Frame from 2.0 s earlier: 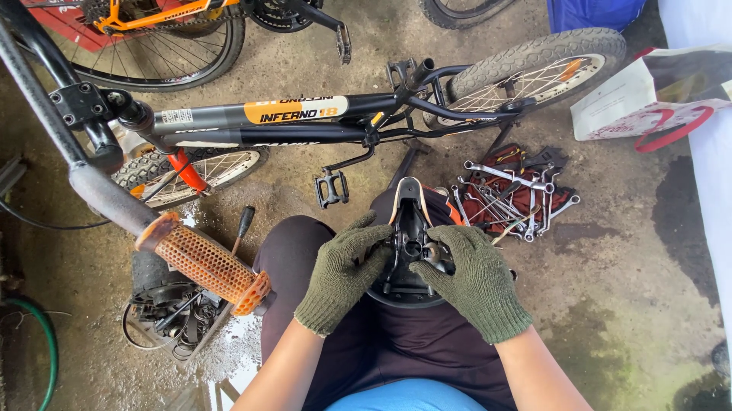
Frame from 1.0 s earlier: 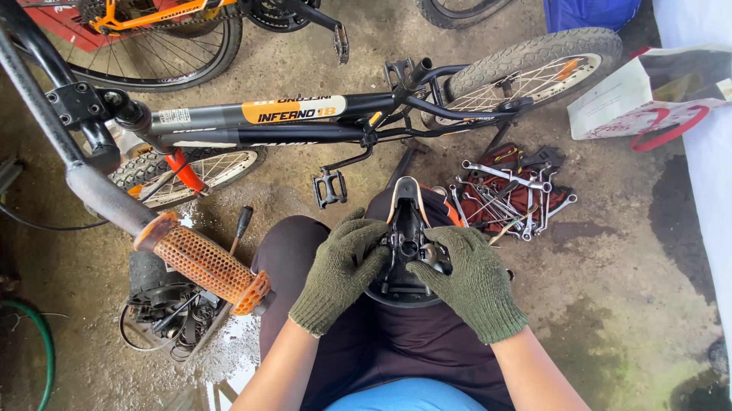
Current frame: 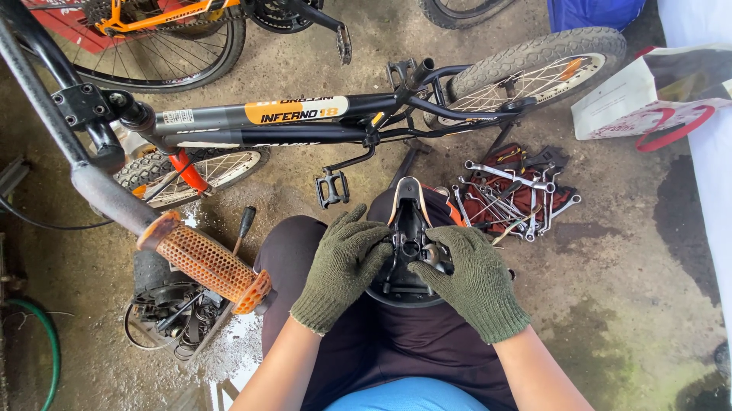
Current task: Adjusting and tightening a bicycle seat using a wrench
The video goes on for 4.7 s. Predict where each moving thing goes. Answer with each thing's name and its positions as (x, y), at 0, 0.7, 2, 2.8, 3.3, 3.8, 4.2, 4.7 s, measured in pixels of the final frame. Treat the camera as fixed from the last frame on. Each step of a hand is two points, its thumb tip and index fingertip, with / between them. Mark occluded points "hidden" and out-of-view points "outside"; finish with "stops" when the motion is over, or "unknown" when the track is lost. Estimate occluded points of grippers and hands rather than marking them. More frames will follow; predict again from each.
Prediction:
left hand: (383, 240)/(387, 218) (385, 244)/(390, 228) (390, 246)/(392, 230) (387, 245)/(391, 228) (390, 243)/(391, 229) (388, 243)/(393, 228) (390, 244)/(392, 228) (380, 255)/(379, 228)
right hand: (415, 269)/(431, 233) (416, 268)/(431, 233) (415, 268)/(431, 230) (417, 270)/(432, 232) (416, 269)/(431, 231) (417, 268)/(431, 232) (410, 254)/(432, 225) (416, 269)/(431, 233)

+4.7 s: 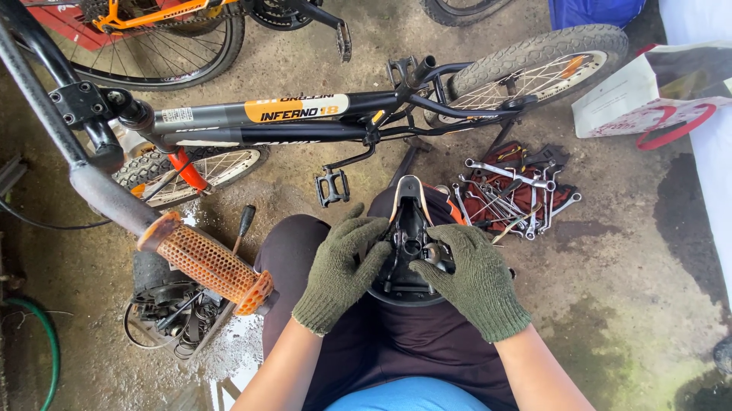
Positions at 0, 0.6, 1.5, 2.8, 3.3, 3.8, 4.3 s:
left hand: (382, 255)/(380, 227) (379, 244)/(389, 223) (384, 243)/(382, 219) (391, 245)/(382, 214) (387, 250)/(388, 215) (389, 252)/(382, 212) (398, 247)/(393, 222)
right hand: (418, 268)/(433, 231) (409, 262)/(437, 224) (405, 264)/(431, 225) (419, 268)/(433, 230) (429, 246)/(441, 214) (411, 253)/(433, 226) (426, 262)/(436, 221)

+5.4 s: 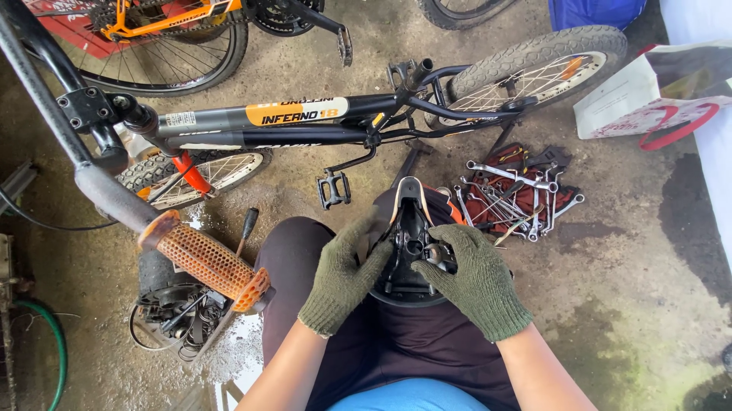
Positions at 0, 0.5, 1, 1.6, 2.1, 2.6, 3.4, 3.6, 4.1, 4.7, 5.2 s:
beige bicycle saddle with black underside: (409, 251) (418, 253) (409, 246) (407, 211) (435, 99) (414, 52) (364, 27) (370, 24) (374, 40) stops
silver combination wrench: hidden hidden (530, 277) (483, 214) (455, 177) (440, 147) (450, 67) (447, 56) (444, 71) (439, 77) (440, 77)
left hand: (395, 240)/(389, 225) (400, 274)/(396, 229) (388, 258)/(390, 220) (364, 196)/(382, 167) (381, 146)/(370, 70) (408, 109)/(389, 22) (364, 100)/(374, 69) (373, 102)/(381, 75) (357, 100)/(365, 82) (339, 73)/(368, 56) (343, 75)/(370, 66)
right hand: (411, 254)/(428, 227) (428, 275)/(449, 233) (409, 260)/(422, 216) (401, 205)/(406, 148) (439, 83)/(436, 74) (433, 47)/(425, 50) (421, 56)/(412, 52) (420, 37)/(414, 28) (407, 69)/(412, 37) (401, 76)/(408, 42) (404, 74)/(408, 45)

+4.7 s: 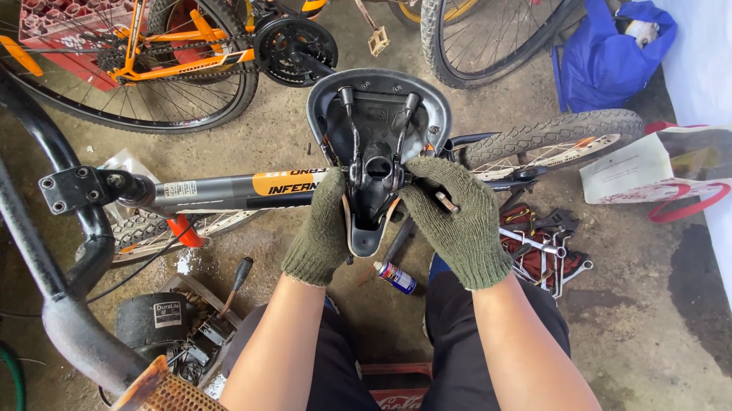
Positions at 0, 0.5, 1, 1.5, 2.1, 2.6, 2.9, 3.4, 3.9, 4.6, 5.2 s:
beige bicycle saddle with black underside: (376, 150) (375, 150) (376, 151) (377, 154) (380, 155) (379, 157) (380, 159) (378, 156) (375, 154) (375, 149) (428, 123)
silver combination wrench: (446, 202) (448, 205) (438, 210) (436, 210) (444, 204) (440, 207) (437, 207) (440, 200) (441, 207) (445, 200) (495, 228)
left hand: (338, 175)/(371, 150) (342, 177)/(372, 158) (342, 179)/(368, 162) (345, 177)/(369, 166) (346, 175)/(376, 172) (348, 175)/(373, 168) (334, 176)/(366, 168) (347, 169)/(375, 169) (328, 169)/(371, 152) (363, 189)/(367, 157) (402, 177)/(395, 111)
right hand: (406, 193)/(415, 163) (409, 192)/(416, 170) (408, 199)/(417, 162) (409, 196)/(419, 165) (412, 193)/(425, 159) (411, 198)/(418, 165) (410, 199)/(416, 165) (410, 189)/(418, 162) (414, 189)/(412, 161) (417, 187)/(418, 162) (477, 112)/(453, 122)

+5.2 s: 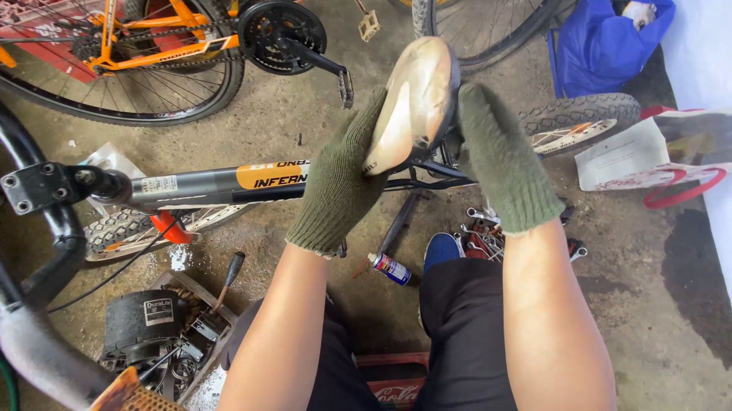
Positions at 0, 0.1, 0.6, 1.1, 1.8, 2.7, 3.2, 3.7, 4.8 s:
beige bicycle saddle with black underside: (414, 105) (434, 99) (464, 94) (452, 95) (436, 107) (444, 104) (468, 94) (436, 101) (401, 111)
silver combination wrench: (485, 215) (504, 196) (474, 183) (465, 187) (484, 185) (489, 187) (472, 186) (475, 180) (475, 197)
left hand: (389, 163)/(379, 93) (399, 160)/(399, 91) (407, 121)/(379, 61) (421, 133)/(386, 69) (416, 135)/(405, 77) (440, 147)/(435, 91) (423, 144)/(415, 68) (428, 141)/(427, 88) (402, 129)/(392, 103)
right hand: (465, 91)/(441, 104) (468, 87)/(458, 91) (519, 87)/(499, 83) (523, 107)/(501, 97) (505, 136)/(501, 117) (522, 121)/(514, 107) (505, 111)/(492, 99) (525, 98)/(502, 97) (498, 107)/(499, 99)

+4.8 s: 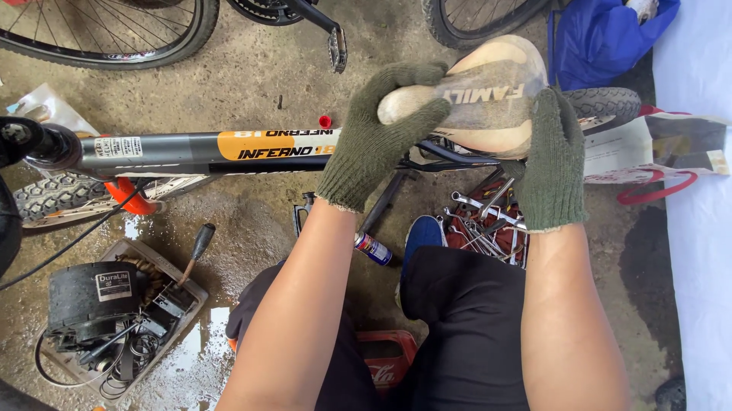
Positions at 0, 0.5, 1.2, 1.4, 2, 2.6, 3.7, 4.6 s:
beige bicycle saddle with black underside: (476, 98) (480, 98) (488, 105) (491, 106) (504, 121) stops
silver combination wrench: (499, 194) (506, 191) (512, 193) (519, 226) (485, 203) (471, 200) (442, 176) hidden
left hand: (442, 112)/(433, 78) (449, 140)/(429, 71) (437, 145)/(436, 106) (437, 143)/(437, 108) (423, 163)/(420, 124) (444, 211)/(440, 187) (402, 166)/(406, 144) (359, 193)/(361, 155)
right hand: (548, 98)/(541, 87) (542, 95)/(532, 84) (570, 121)/(556, 129) (543, 151)/(564, 134) (480, 223)/(493, 208) (484, 190)/(480, 175) (446, 185)/(446, 168) (436, 163)/(453, 141)

